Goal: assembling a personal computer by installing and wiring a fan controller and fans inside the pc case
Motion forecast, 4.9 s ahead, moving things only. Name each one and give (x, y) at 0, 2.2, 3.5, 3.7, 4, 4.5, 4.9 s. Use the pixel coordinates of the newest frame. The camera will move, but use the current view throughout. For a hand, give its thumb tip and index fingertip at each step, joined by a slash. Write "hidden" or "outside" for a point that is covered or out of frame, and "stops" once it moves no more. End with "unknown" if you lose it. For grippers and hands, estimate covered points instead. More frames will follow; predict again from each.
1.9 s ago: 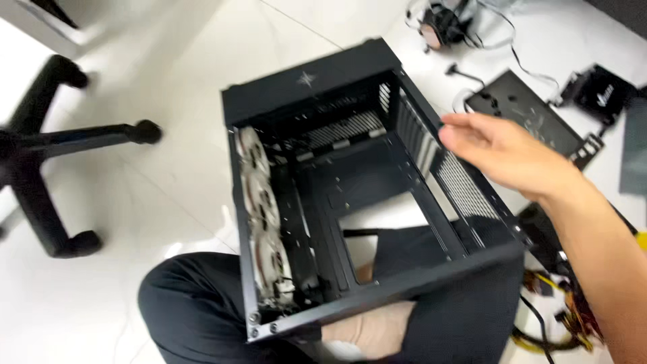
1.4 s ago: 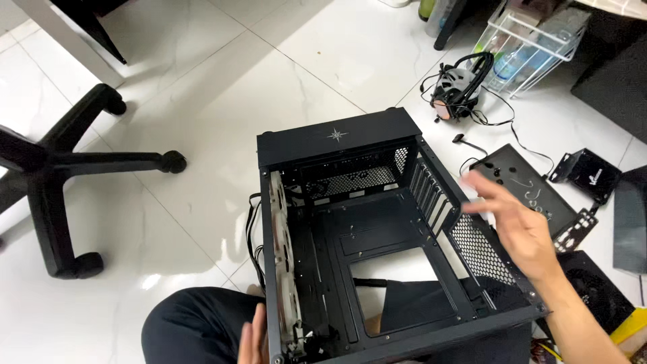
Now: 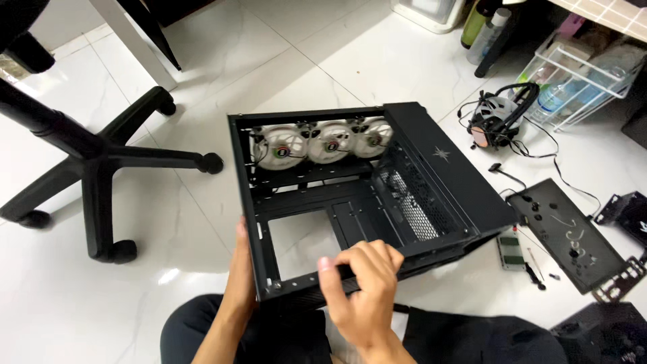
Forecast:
black PC case with three fans: (359, 202) (364, 226) (370, 212) (369, 212) (370, 210) (365, 210) (360, 215)
small black screwdriver: hidden hidden hidden hidden hidden (316, 202) (324, 189)
left hand: (240, 222)/(252, 207) (274, 196)/(266, 171) (275, 195)/(273, 173) stops
right hand: (325, 260)/(331, 274) (500, 328)/(504, 337) (298, 194)/(299, 174) (291, 190)/(294, 175) (283, 190)/(289, 176) (306, 183)/(304, 186) (344, 170)/(338, 181)

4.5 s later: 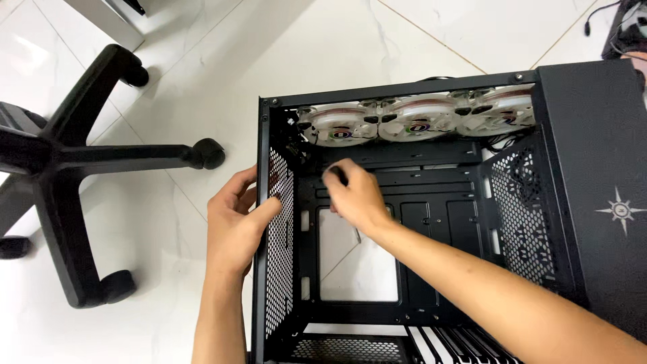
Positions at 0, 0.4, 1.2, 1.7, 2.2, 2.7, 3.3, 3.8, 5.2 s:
black PC case with three fans: (440, 217) (435, 232) (432, 223) (429, 222) (430, 219) (428, 220) (430, 221) (436, 221) (442, 215)
small black screwdriver: (346, 197) (353, 174) (340, 154) (359, 154) (344, 154) (344, 156) (342, 157) (337, 161) (344, 170)
right hand: (326, 172)/(324, 175) (382, 142)/(374, 157) (346, 140)/(350, 140) (382, 140)/(378, 145) (358, 146)/(358, 147) (360, 144)/(360, 146) (352, 156)/(351, 149) (344, 152)/(344, 154) (353, 184)/(349, 164)

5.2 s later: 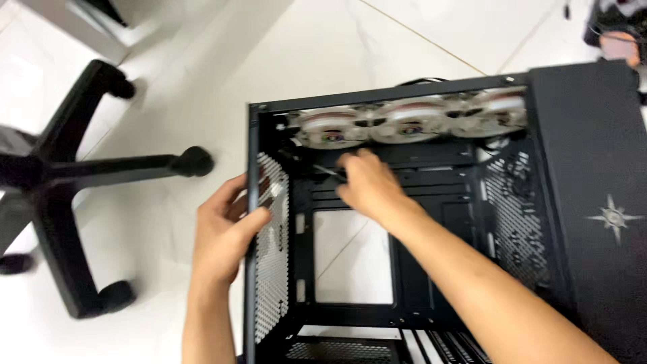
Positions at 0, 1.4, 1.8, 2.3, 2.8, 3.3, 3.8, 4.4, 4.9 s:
black PC case with three fans: (430, 222) (414, 232) (416, 228) (416, 230) (420, 229) (414, 225) (400, 228) (395, 228) (394, 228)
small black screwdriver: (337, 174) (342, 236) stops
left hand: (270, 217)/(261, 176) (261, 216)/(254, 172) (265, 216)/(256, 171) (262, 215)/(256, 173) (263, 221)/(254, 180) (262, 220)/(250, 176) (255, 218)/(249, 172) (254, 214)/(244, 165) (256, 213)/(247, 164)
right hand: (346, 188)/(342, 167) (316, 156)/(319, 172) (321, 154)/(326, 170) (269, 146)/(262, 133) (264, 142)/(259, 140) (280, 145)/(279, 144) (301, 166)/(311, 161) (318, 161)/(318, 164) (319, 155)/(325, 163)

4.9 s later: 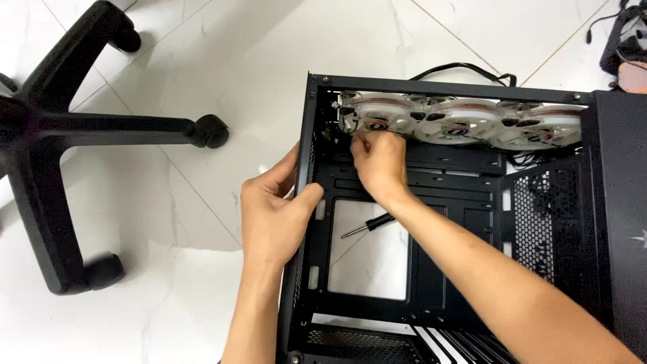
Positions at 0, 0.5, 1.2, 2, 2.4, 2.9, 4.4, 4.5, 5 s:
black PC case with three fans: (473, 224) (475, 226) (472, 231) (484, 227) (490, 215) (498, 212) (485, 226) stops
black control panel module with circuit board: (329, 128) (329, 128) (323, 125) (323, 118) (324, 116) (318, 114) (325, 122) stops
left hand: (317, 191)/(311, 137) (316, 191)/(310, 142) (313, 195)/(306, 143) (316, 188)/(300, 141) (323, 125)/(315, 90) (333, 116)/(328, 92) (317, 134)/(313, 114) stops
right hand: (357, 141)/(360, 151) (327, 138)/(327, 123) (324, 127)/(323, 102) (319, 132)/(328, 111) (340, 130)/(331, 97) (342, 138)/(330, 108) (333, 121)/(330, 113) (333, 119)/(330, 110) (336, 119)/(338, 117)

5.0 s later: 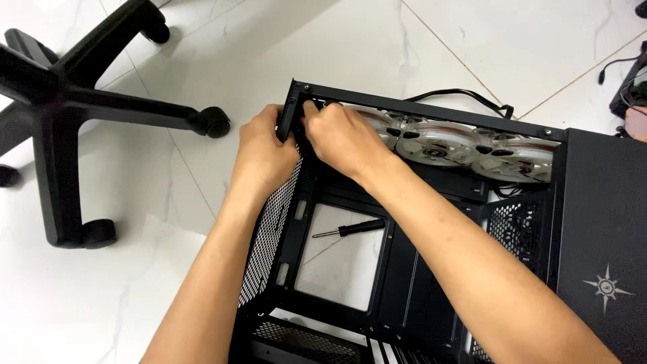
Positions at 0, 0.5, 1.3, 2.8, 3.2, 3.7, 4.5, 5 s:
black PC case with three fans: (440, 243) (435, 241) (360, 213) (403, 231) (414, 237) (418, 236) (420, 237) (411, 234)
black control panel module with circuit board: (305, 126) (304, 127) (324, 123) (311, 136) (314, 135) (312, 139) (319, 157) (343, 181)
left hand: (288, 135)/(294, 118) (284, 136)/(288, 115) (237, 156)/(265, 156) (283, 172)/(283, 161) (266, 166)/(272, 133) (269, 171)/(274, 134) (272, 169)/(273, 134) (276, 178)/(261, 101)
right hand: (310, 122)/(314, 121) (312, 123)/(307, 112) (327, 137)/(321, 123) (300, 149)/(317, 136) (299, 158)/(330, 150) (303, 158)/(336, 157) (308, 177)/(339, 181) (349, 206)/(365, 212)

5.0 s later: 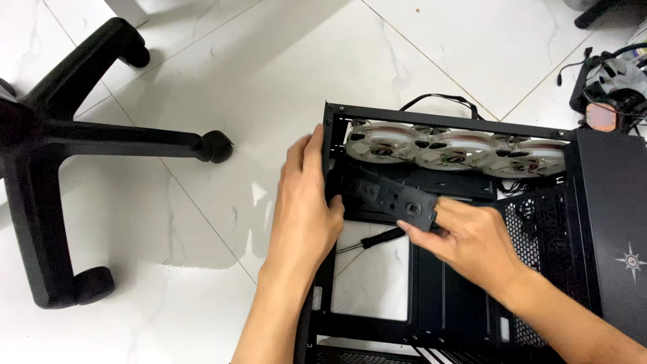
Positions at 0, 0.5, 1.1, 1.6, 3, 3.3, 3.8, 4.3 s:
small black screwdriver: (370, 242) (370, 242) (370, 242) hidden (467, 209) (414, 204) (395, 212) (397, 209)
black control panel module with circuit board: (392, 200) (389, 208) (381, 225) (380, 230) (346, 250) (366, 250) (365, 253) (362, 254)
left hand: (333, 205)/(315, 128) (363, 211)/(363, 188) (376, 267)/(361, 291) (378, 209)/(337, 222) (360, 245)/(332, 241) (378, 244)/(339, 237) (377, 234)/(345, 233) (364, 235)/(330, 223)
right hand: (406, 224)/(419, 228) (400, 228)/(395, 208) (436, 248)/(427, 241) (430, 254)/(418, 246) (474, 204)/(465, 195) (422, 202)/(413, 192) (406, 206)/(398, 205) (398, 194)/(400, 214)

